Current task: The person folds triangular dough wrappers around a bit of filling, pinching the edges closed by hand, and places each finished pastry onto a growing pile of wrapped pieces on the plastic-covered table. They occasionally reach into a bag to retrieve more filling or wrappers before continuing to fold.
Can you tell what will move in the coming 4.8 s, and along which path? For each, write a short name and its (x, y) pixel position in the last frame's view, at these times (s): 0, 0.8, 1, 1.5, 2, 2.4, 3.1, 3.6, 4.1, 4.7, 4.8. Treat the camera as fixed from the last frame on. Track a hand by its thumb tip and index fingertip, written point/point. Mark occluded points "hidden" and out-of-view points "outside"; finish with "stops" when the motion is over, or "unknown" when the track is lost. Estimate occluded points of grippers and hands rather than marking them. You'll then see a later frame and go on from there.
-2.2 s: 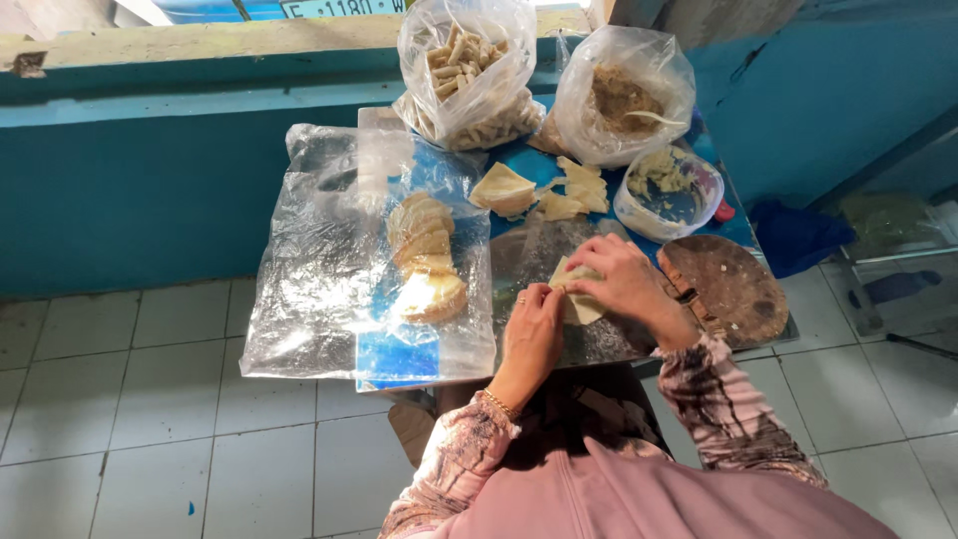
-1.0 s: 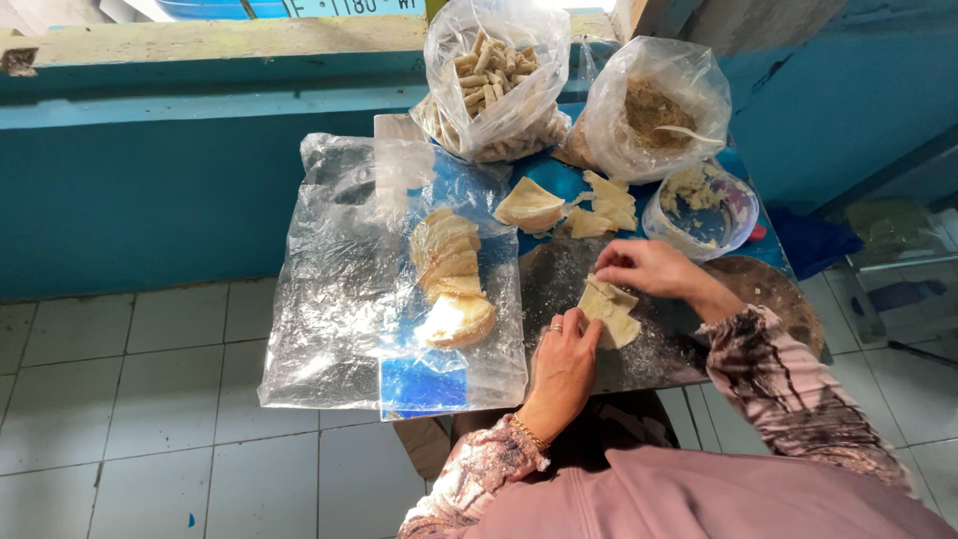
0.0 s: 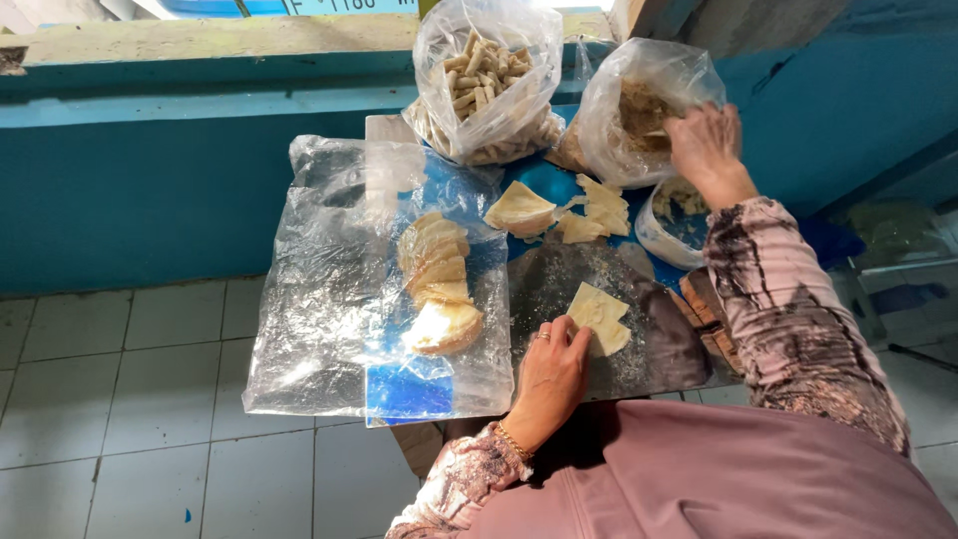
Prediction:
pale plastic spoon: (669, 124) (663, 161) (617, 296) (609, 320) (635, 290) (669, 126) (678, 125) stops
dough wrapper for a filled roll: (597, 313) (597, 313) (590, 310) (582, 308) (581, 313) (585, 315) (579, 310) (579, 310) (570, 303) stops
left hand: (577, 356)/(585, 337) (561, 344)/(565, 327) (557, 334)/(562, 320) (556, 339)/(574, 320) (548, 352)/(557, 332) (554, 348)/(549, 327) (561, 335)/(557, 330) (563, 345)/(567, 334) (561, 320)/(561, 313) (559, 310)/(558, 308) (558, 309)/(558, 309)
right hand: (682, 134)/(677, 134) (677, 164)/(675, 156) (627, 285)/(623, 277) (614, 321)/(594, 304) (638, 289)/(631, 276) (681, 108)/(679, 106) (596, 331)/(610, 318) (588, 351)/(588, 325) (578, 318)/(579, 309) (575, 308)/(581, 305) (577, 308)/(583, 300)

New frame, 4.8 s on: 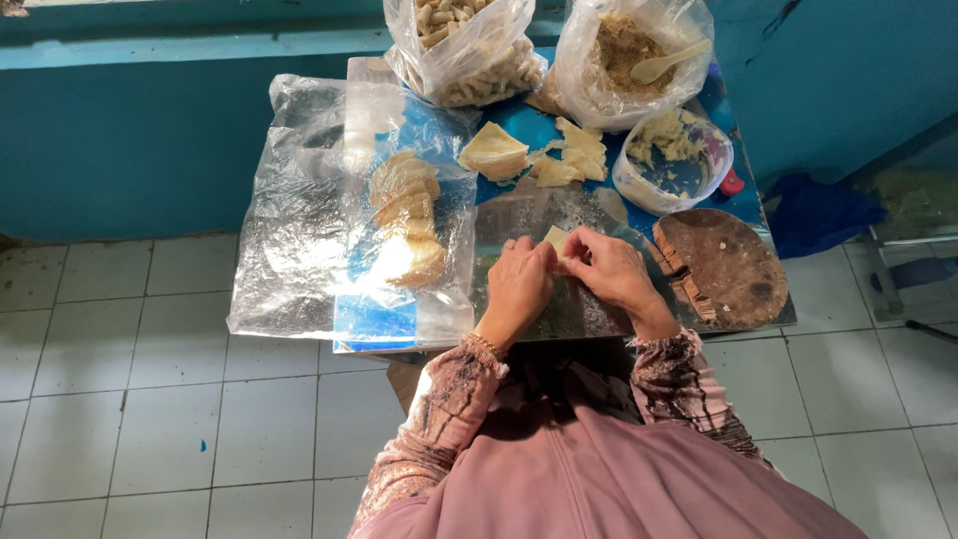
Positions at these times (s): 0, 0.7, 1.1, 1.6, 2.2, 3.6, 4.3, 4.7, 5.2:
dough wrapper for a filled roll: (555, 252) (559, 245) (557, 243) (557, 243) (554, 242) (559, 229) (573, 193) hidden hidden
left hand: (547, 263)/(547, 263) (548, 255)/(549, 253) (545, 256)/(551, 247) (538, 292)/(551, 253) (541, 294)/(556, 257) (550, 230)/(549, 233) (538, 266)/(545, 242) (545, 298)/(552, 267) (558, 303)/(555, 277)
right hand: (566, 263)/(573, 256) (570, 253)/(576, 238) (566, 250)/(568, 247) (566, 248)/(572, 243) (565, 242)/(568, 238) (566, 226)/(568, 221) (574, 193)/(570, 186) outside (676, 63)/(679, 50)

